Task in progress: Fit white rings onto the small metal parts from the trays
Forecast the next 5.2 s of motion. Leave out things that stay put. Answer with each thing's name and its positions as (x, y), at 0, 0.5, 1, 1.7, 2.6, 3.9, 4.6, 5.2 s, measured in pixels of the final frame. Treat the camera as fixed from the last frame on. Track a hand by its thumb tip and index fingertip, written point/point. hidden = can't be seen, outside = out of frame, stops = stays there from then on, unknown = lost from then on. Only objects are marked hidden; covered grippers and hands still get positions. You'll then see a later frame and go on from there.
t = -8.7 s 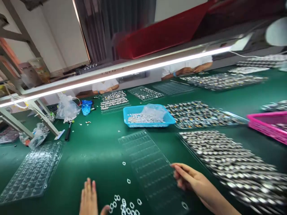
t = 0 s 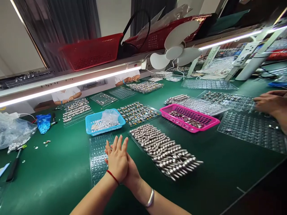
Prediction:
small metal part: hidden hidden hidden hidden hidden (64, 140) (102, 163) (102, 164)
right hand: (112, 146)/(110, 142) (122, 146)/(112, 144) (122, 148)/(112, 145) (120, 156)/(115, 162) (113, 159)/(108, 162) (106, 161)/(106, 160) (103, 166)/(104, 163) (103, 169)/(102, 162)

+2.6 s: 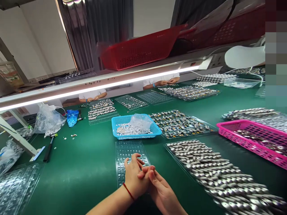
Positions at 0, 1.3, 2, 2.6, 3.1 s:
small metal part: hidden (91, 134) (135, 170) stops
left hand: (151, 166)/(143, 157) (97, 132)/(97, 130) (134, 167)/(133, 166) stops
right hand: (151, 170)/(143, 170) (139, 169)/(135, 167) (137, 173)/(137, 171) (135, 177)/(134, 169) (135, 176)/(134, 174)

